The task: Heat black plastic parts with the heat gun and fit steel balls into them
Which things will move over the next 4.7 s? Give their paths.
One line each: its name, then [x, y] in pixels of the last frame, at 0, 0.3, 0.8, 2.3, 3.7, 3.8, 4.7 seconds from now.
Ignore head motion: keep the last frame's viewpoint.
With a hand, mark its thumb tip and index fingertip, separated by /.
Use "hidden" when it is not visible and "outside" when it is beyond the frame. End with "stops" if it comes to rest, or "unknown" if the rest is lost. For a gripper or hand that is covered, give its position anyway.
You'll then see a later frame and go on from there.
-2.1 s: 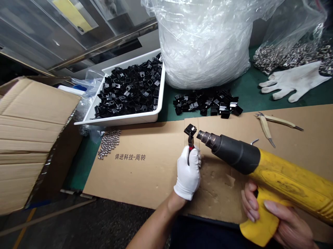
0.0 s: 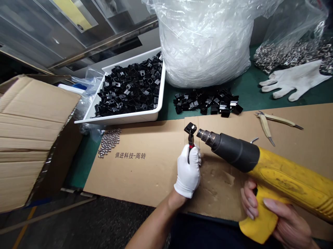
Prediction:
yellow heat gun: [270, 172] [270, 172] [272, 170] [275, 173] [291, 171] [292, 170] [281, 169]
red and black pliers: [190, 145] [190, 145] [195, 147] [194, 146] [183, 150] [183, 150] [186, 150]
black plastic part: [190, 129] [190, 128] [195, 128] [197, 128] [191, 135] [192, 135] [195, 139]
left hand: [194, 147]/[199, 156] [194, 147]/[200, 156] [193, 143]/[203, 154] [194, 145]/[203, 154] [178, 145]/[195, 159] [179, 145]/[194, 161] [182, 146]/[195, 164]

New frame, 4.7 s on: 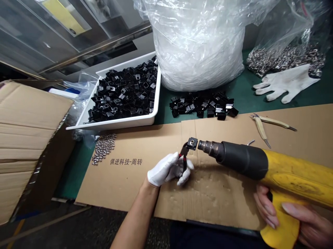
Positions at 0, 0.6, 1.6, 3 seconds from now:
left hand: [179, 151]/[193, 169] [178, 152]/[193, 170] [177, 152]/[192, 174] [178, 151]/[191, 177]
right hand: [287, 202]/[264, 193] [285, 201]/[264, 195] [285, 202]/[266, 198] [289, 204]/[270, 199]

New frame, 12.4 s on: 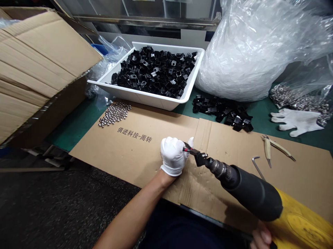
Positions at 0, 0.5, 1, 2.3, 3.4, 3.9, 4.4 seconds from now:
yellow heat gun: hidden hidden outside [332, 185] stops
red and black pliers: [188, 149] hidden hidden [209, 164] [211, 170] [209, 168] [207, 165]
black plastic part: [200, 159] [174, 136] hidden [218, 153] [220, 159] [214, 159] [211, 157]
metal hex key: [259, 170] [259, 170] [259, 170] [245, 163] [238, 172] [227, 168] [223, 165]
left hand: [191, 140]/[183, 150] [185, 134]/[177, 142] unknown

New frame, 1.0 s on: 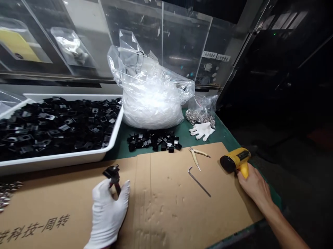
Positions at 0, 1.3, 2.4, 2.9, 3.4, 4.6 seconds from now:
red and black pliers: hidden [152, 207] [156, 213] [155, 211] [155, 208] [155, 211]
black plastic part: hidden [159, 189] [162, 195] [159, 196] [157, 195] [155, 197]
metal hex key: [199, 183] [177, 187] [177, 199] [172, 199] [170, 197] [168, 199]
right hand: [238, 168]/[242, 165] [180, 193]/[173, 188] [179, 199]/[173, 212] [175, 201]/[169, 212] [171, 199]/[166, 209] [169, 208]/[163, 216]

